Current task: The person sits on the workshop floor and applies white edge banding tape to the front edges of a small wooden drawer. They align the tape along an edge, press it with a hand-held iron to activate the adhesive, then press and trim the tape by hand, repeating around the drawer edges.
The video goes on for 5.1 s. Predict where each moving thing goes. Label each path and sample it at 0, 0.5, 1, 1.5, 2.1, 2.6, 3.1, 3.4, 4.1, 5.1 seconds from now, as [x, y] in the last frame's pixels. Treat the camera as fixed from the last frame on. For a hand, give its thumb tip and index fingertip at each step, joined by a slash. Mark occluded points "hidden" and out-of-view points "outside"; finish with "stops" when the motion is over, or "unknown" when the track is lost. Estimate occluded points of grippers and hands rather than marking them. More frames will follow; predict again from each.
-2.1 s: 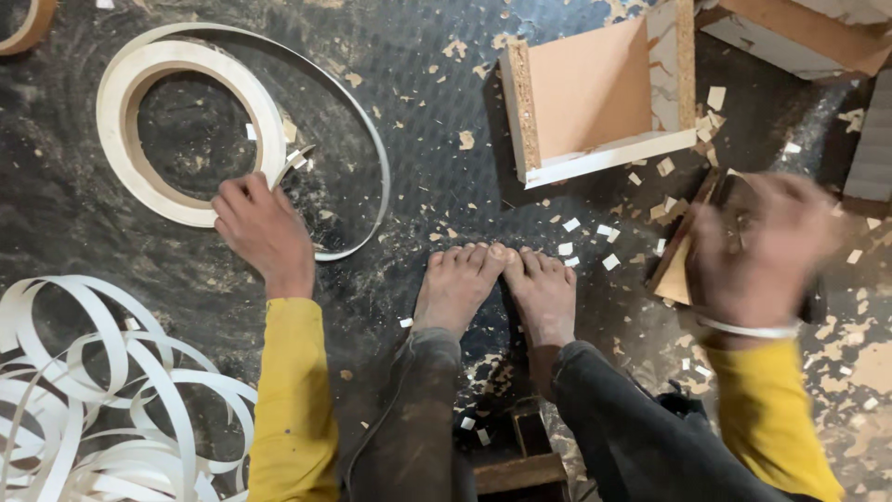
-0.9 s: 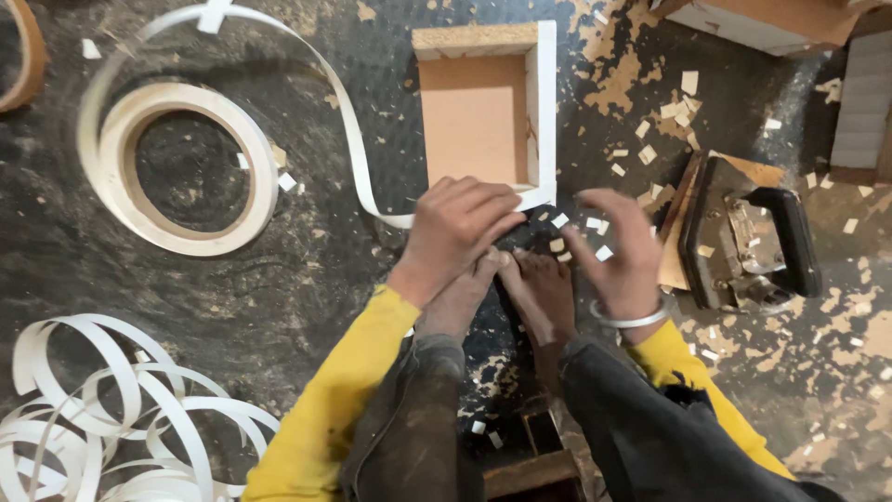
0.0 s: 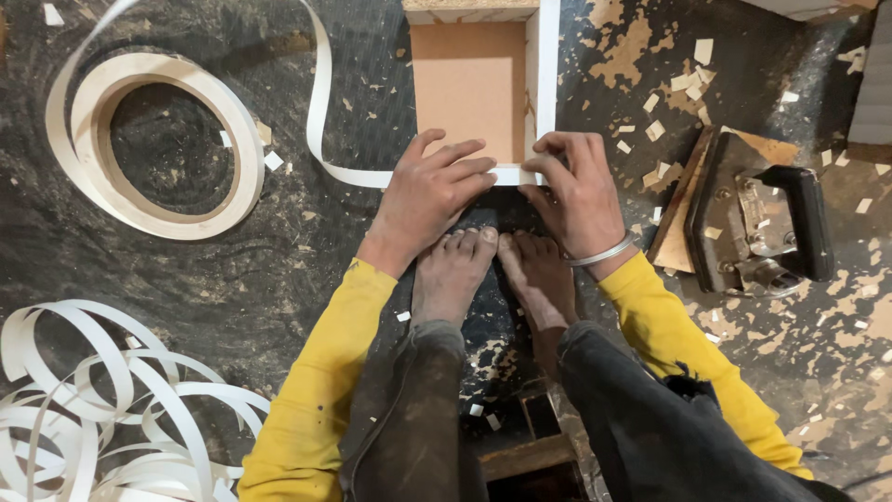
small wooden drawer with white edging: [482, 86] [486, 90] [514, 73] [518, 86] [525, 84] [526, 104] [523, 98] [520, 110] [514, 81] [508, 65]
black-handled clothes iron: [761, 218] [761, 218] [691, 212] [610, 175] [513, 173] [641, 179] [512, 190] [640, 183] [814, 272] [814, 272]
left hand: [478, 190]/[486, 180] [493, 201]/[501, 181] [536, 175]/[537, 164] [477, 194]/[479, 184] [464, 189]/[462, 179] [470, 188]/[467, 183] [447, 194]/[444, 184] [468, 187]/[437, 189] [461, 166]/[453, 146] [515, 107]/[512, 89]
right hand: [533, 193]/[534, 172] [521, 256]/[517, 233] [705, 188]/[737, 195] [601, 172]/[648, 166] [496, 173]/[547, 159] [628, 166]/[677, 149] [494, 206]/[540, 185] [624, 168]/[660, 142] [475, 200]/[468, 129] [549, 79]/[582, 75]

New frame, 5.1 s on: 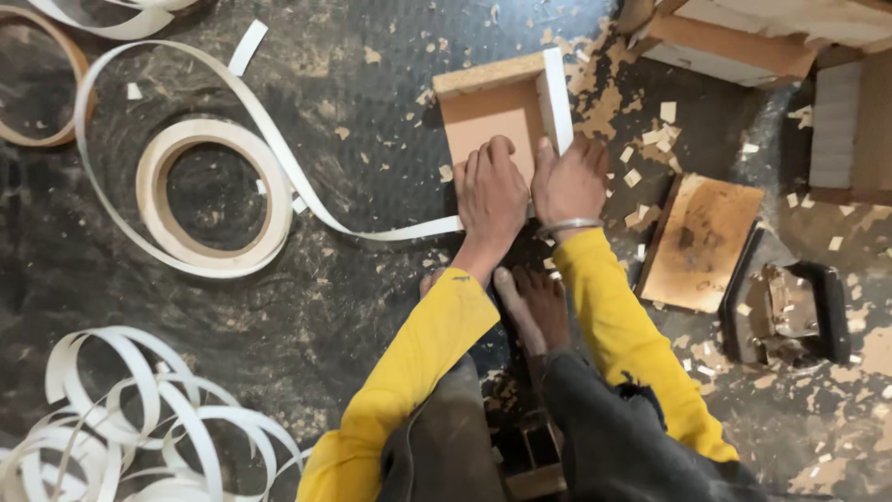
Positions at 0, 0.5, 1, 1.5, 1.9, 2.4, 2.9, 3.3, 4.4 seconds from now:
small wooden drawer with white edging: [505, 125] [497, 128] [505, 133] [503, 133] [499, 136] [508, 153] [565, 175] [540, 132] [521, 141]
left hand: [511, 161]/[508, 146] [481, 163]/[479, 161] [458, 163]/[466, 157] [461, 218]/[449, 223] [455, 225]/[454, 226] [419, 191]/[414, 194] [425, 211]/[434, 192] [478, 216]/[479, 206] [537, 229]/[544, 206]
right hand: [541, 137]/[570, 133] [535, 126]/[569, 121] [618, 111]/[602, 101] [482, 230]/[474, 210] [480, 232]/[478, 217] [512, 249]/[490, 238] [485, 221]/[496, 196] [522, 216]/[508, 197] [577, 231]/[577, 209]

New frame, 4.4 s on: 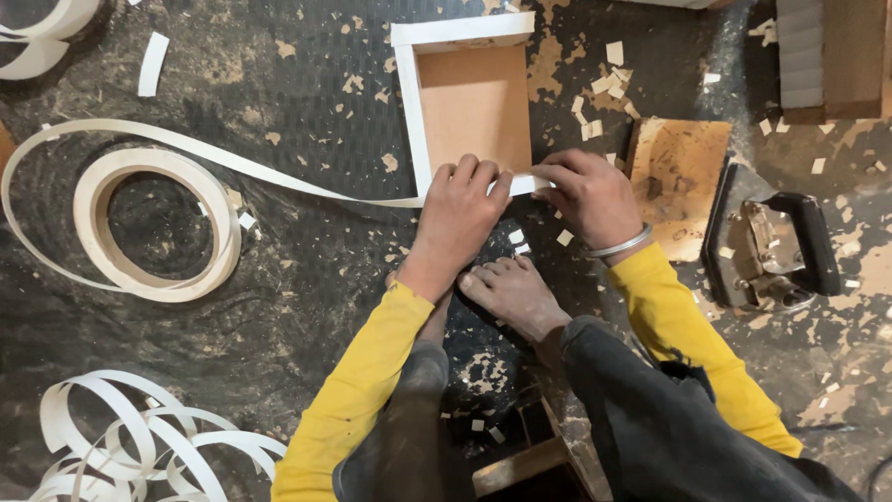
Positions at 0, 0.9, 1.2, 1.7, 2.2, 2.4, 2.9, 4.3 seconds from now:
small wooden drawer with white edging: [466, 109] [469, 108] [478, 107] [481, 103] [475, 104] [483, 101] [489, 97] [490, 96]
black-handled clothes iron: [769, 243] [778, 243] [739, 247] [580, 189] [532, 183] [521, 180] [587, 191] [474, 179]
white edge banding tape unwinding from a roll: [158, 223] [156, 224] [146, 222] [144, 222] [139, 225] [142, 223] [135, 224] [144, 225]
left hand: [500, 199]/[503, 174] [497, 201]/[500, 184] [508, 200]/[503, 185] [509, 204]/[506, 179] [442, 229]/[444, 198] [449, 211]/[456, 190] [470, 188]/[473, 180] [438, 203]/[438, 181]
right hand: [543, 194]/[538, 171] [780, 229]/[823, 224] [754, 221]/[784, 227] [583, 177]/[617, 158] [533, 165]/[572, 148] [524, 165]/[561, 144] [590, 170]/[621, 156] [472, 172]/[509, 153]

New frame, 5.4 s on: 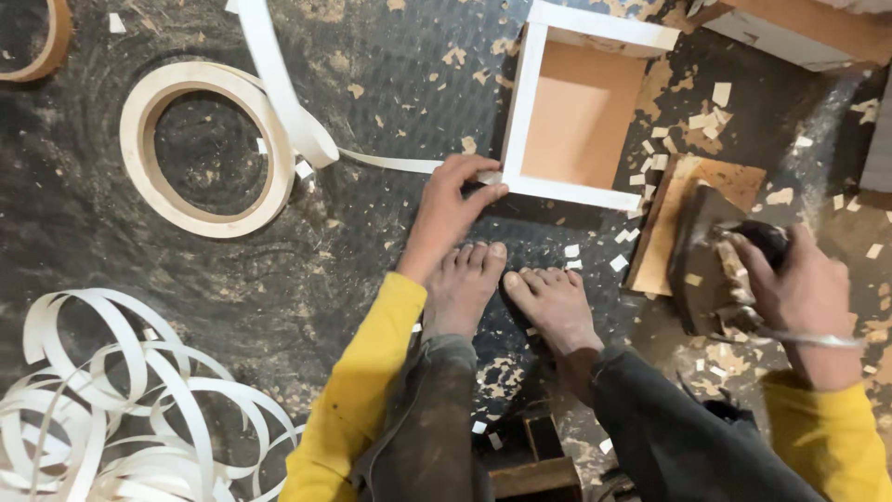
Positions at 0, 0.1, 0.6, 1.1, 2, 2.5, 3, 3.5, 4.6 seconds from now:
small wooden drawer with white edging: [583, 109] [583, 109] [578, 110] [573, 112] [572, 100] [566, 108] [557, 105] [562, 102] [570, 110]
black-handled clothes iron: [732, 262] [736, 268] [775, 281] stops
left hand: [501, 189]/[492, 165] [500, 189]/[488, 167] [498, 191]/[485, 173] [445, 169]/[435, 160] [531, 98]/[509, 51] [517, 104]/[502, 77] [498, 103]/[492, 93] [497, 101]/[492, 101] [508, 98]/[503, 99]
right hand: [724, 237]/[766, 235] [712, 243]/[757, 230] [518, 240]/[514, 187] [516, 214]/[513, 176] [590, 128]/[615, 88] [629, 112]/[627, 99] [559, 137]/[576, 121] [650, 128]/[636, 107] [607, 190]/[605, 189]

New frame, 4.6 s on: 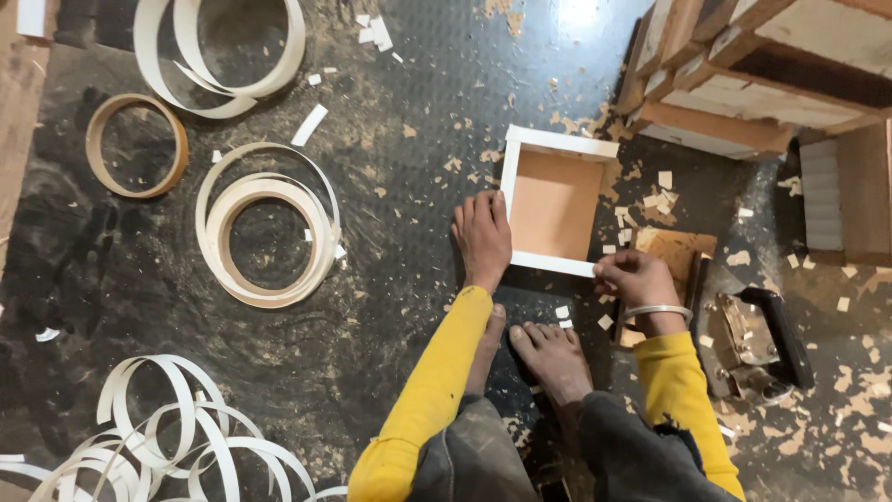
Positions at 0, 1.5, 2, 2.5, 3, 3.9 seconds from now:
small wooden drawer with white edging: [555, 202] [551, 206] [546, 216] [547, 217] [550, 261] outside
left hand: [501, 196]/[498, 197] [496, 206]/[494, 207] [488, 209]/[483, 213] [483, 244]/[480, 241] [499, 307]/[492, 285] [582, 21]/outside
right hand: [599, 267]/[598, 266] [598, 279]/[599, 279] [632, 262]/[641, 248] [538, 286]/[531, 278] [548, 340]/[539, 321] outside

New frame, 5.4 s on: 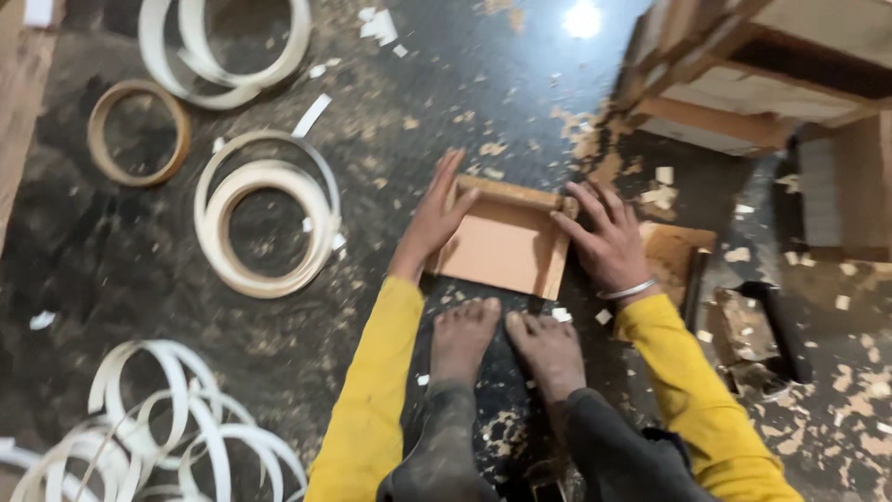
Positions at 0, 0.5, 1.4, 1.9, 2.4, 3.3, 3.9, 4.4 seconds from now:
small wooden drawer with raw edges and orange side: [502, 240] [542, 171] [509, 226] [521, 225] [506, 225] [527, 219] [533, 180] [505, 251]
left hand: [469, 184]/[454, 144] [355, 260]/[343, 243] [451, 256]/[437, 228] [464, 257]/[444, 230] [426, 211]/[416, 182] [460, 276]/[458, 254] [480, 212]/[472, 158] [470, 206]/[447, 151]
right hand: [577, 238]/[560, 218] [521, 257]/[532, 231] [556, 259]/[579, 222] [566, 260]/[585, 224] [646, 196]/[645, 160] [537, 273]/[535, 254] [537, 246]/[539, 242] [516, 284]/[521, 274]

